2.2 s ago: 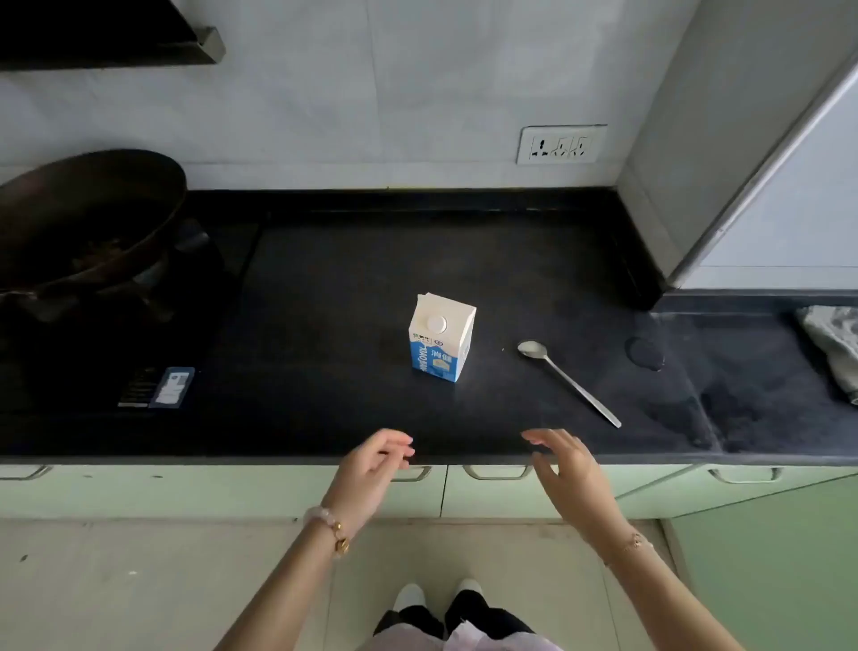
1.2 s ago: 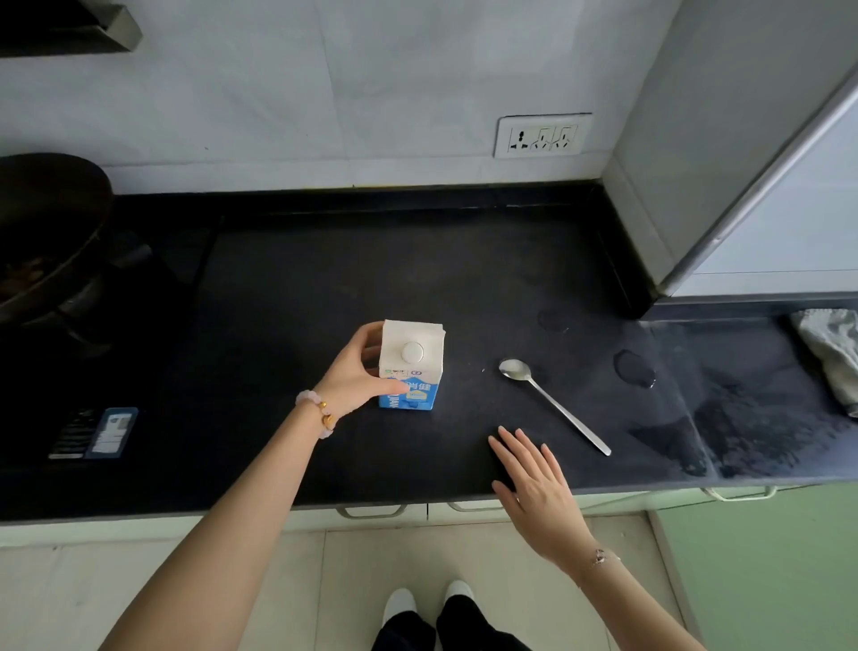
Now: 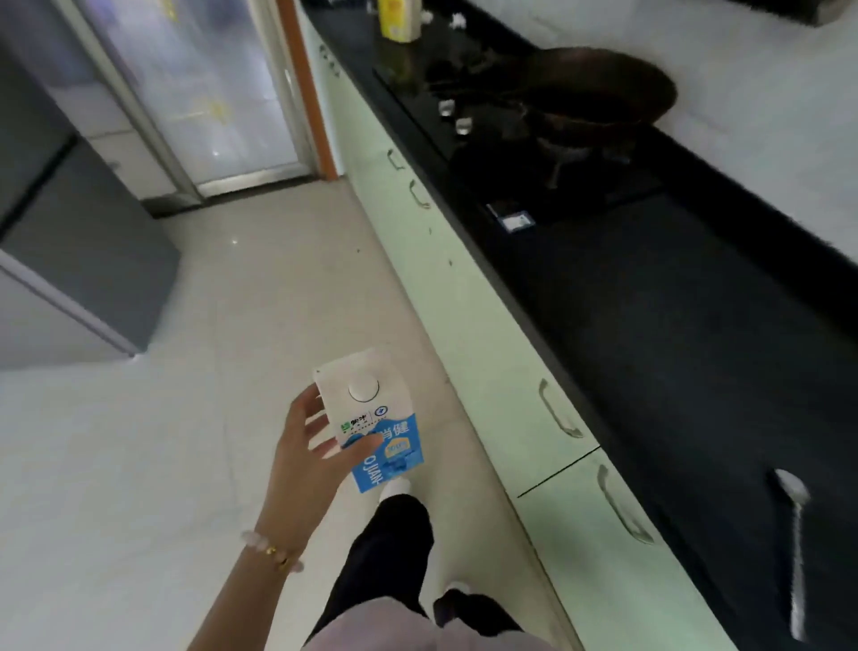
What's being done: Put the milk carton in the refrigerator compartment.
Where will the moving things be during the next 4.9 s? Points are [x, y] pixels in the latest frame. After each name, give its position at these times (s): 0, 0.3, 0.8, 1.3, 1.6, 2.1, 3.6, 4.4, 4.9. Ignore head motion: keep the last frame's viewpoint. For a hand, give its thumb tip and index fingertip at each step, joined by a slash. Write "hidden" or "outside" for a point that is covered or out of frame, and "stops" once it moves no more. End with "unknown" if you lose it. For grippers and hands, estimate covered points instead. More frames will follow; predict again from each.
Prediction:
blue and white milk carton: [333, 382] [170, 445] outside outside outside outside outside outside outside
grey refrigerator door: [24, 114] [24, 114] [24, 114] [24, 114] [24, 114] [24, 114] outside outside outside

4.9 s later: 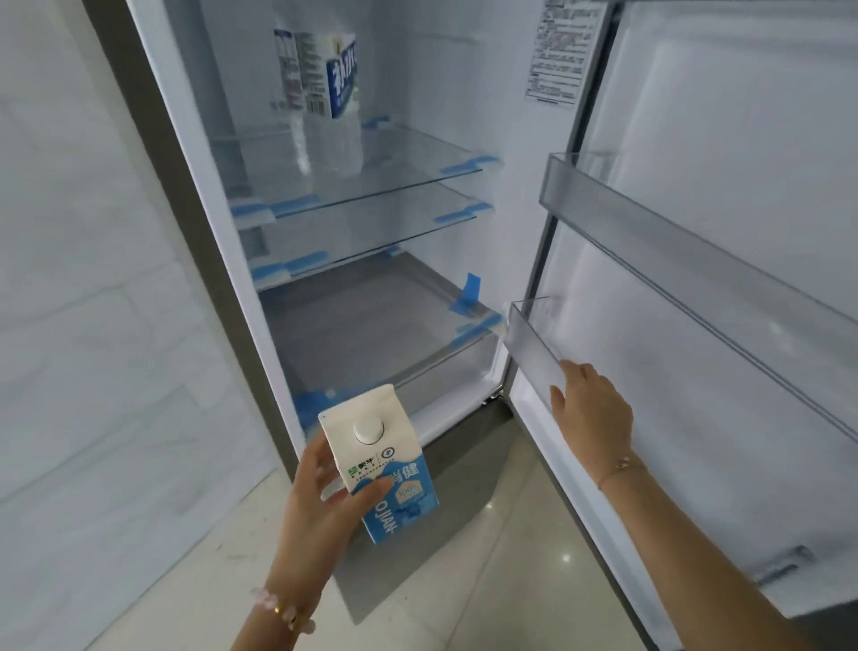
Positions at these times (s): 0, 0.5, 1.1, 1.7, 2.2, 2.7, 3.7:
blue and white milk carton: [379, 462] [400, 312] [417, 305] [417, 311] [417, 311] [417, 311] hidden
grey refrigerator door: [697, 295] [690, 284] [690, 278] [711, 272] [793, 296] [793, 296] [584, 269]
left hand: [385, 475]/[350, 427] [409, 326]/[374, 308] [427, 319]/[393, 303] [424, 348]/[412, 337] [528, 401]/[528, 382] [784, 551]/[779, 489] outside/[591, 557]
right hand: [557, 391]/[567, 371] [578, 377]/[575, 363] [602, 384]/[597, 367] [616, 384]/[610, 367] [772, 386]/[756, 355] outside outside/[803, 475]

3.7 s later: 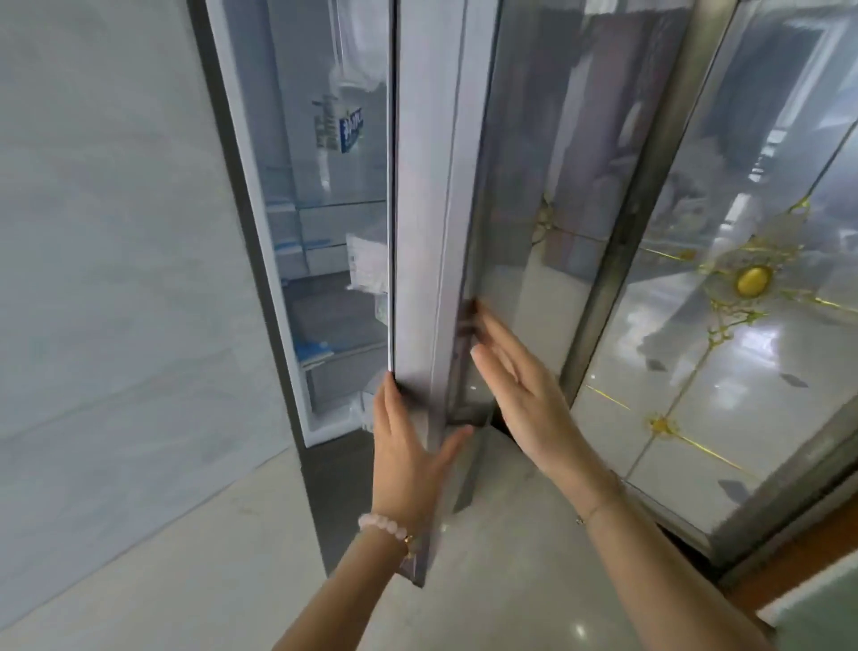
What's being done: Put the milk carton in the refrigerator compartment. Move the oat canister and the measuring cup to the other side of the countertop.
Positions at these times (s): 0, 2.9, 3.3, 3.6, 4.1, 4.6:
left hand: [472, 425]/[400, 367] outside unknown
right hand: [471, 350]/[474, 302] outside unknown

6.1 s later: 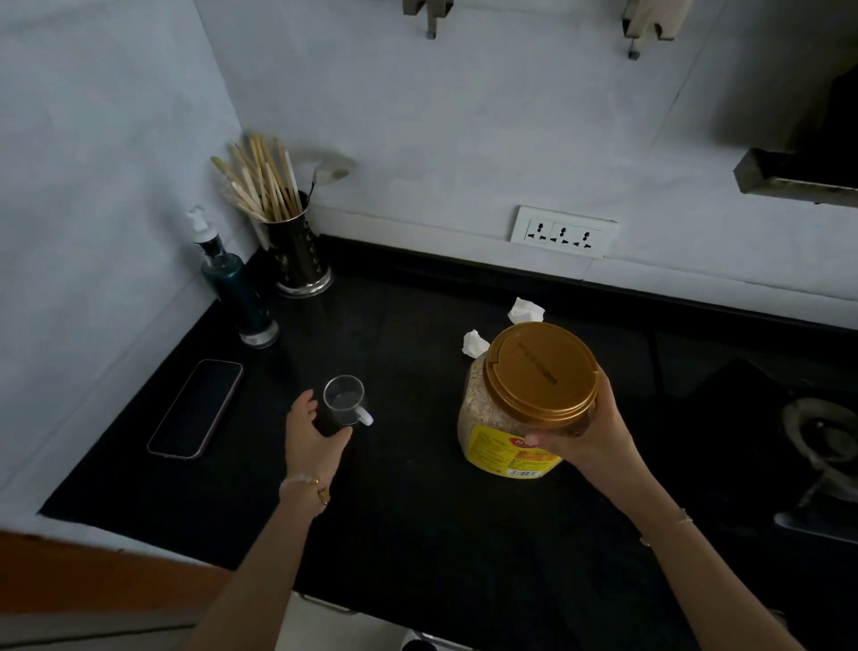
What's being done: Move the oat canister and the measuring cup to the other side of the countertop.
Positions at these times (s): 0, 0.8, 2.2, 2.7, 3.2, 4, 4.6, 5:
oat canister with gold lid and yellow label: [526, 401] [525, 402] [577, 439] outside hidden hidden hidden hidden
small clear measuring cup: [345, 400] [347, 395] [407, 405] [689, 508] outside hidden hidden outside
left hand: [352, 430]/[313, 391] [385, 415]/[379, 406] [391, 436]/[408, 438] [646, 527]/[655, 542] outside unknown
right hand: [526, 444]/[564, 352] [525, 444]/[564, 359] [559, 455]/[642, 387] outside unknown

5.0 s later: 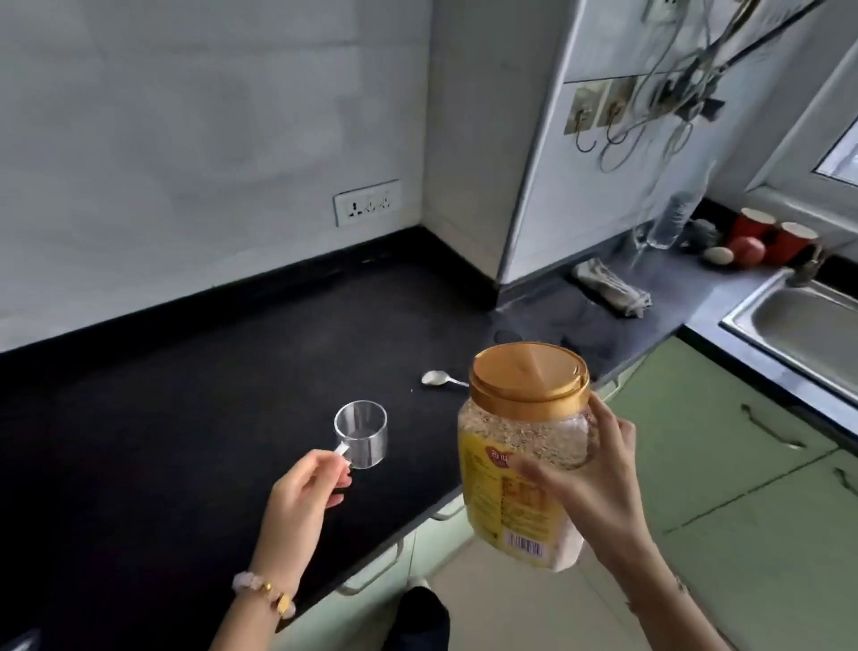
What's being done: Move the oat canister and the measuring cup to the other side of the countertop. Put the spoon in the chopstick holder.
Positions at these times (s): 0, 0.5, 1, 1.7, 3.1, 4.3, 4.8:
oat canister with gold lid and yellow label: [526, 456] [444, 281] [412, 252] [406, 230] stops
small clear measuring cup: [362, 434] [338, 314] [347, 304] [351, 287] stops
long metal spoon: [453, 381] [453, 381] [453, 381] [453, 381] [453, 381] [478, 386] [424, 444]
left hand: [337, 458]/[352, 475] [327, 338]/[340, 345] [342, 327]/[352, 331] [339, 305]/[342, 308] [336, 353]/[338, 346] [402, 443]/[386, 438] [369, 573]/[350, 548]
right hand: [514, 470]/[572, 381] [434, 273]/[467, 225] [407, 248]/[421, 209] [417, 231]/[418, 208] [450, 284]/[441, 279] [468, 386]/[469, 388] [408, 440]/[407, 450]

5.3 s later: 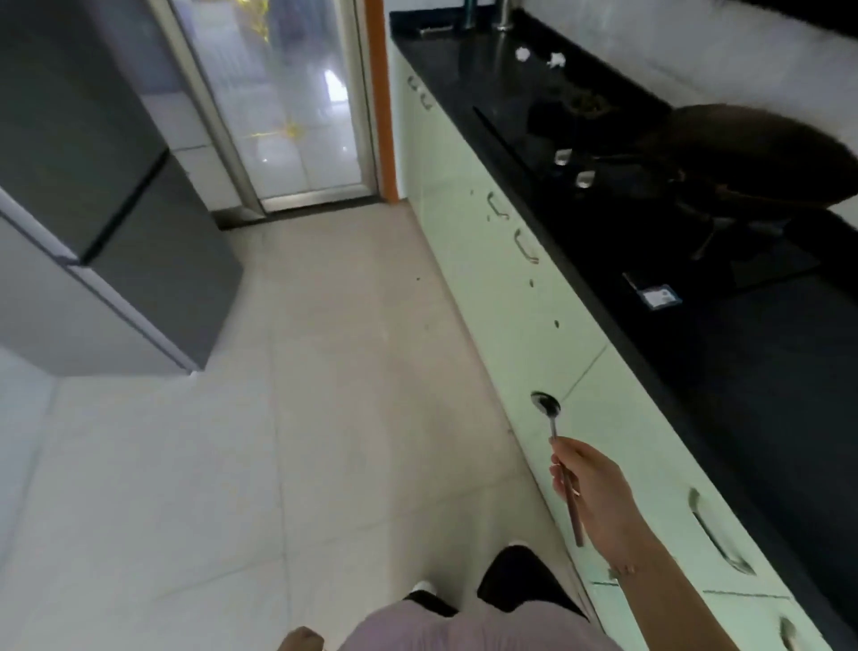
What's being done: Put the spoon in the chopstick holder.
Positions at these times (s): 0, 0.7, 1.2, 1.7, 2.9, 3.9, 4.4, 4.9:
long metal spoon: [624, 428] [422, 287] [405, 197] [407, 135] [462, 54] outside outside outside

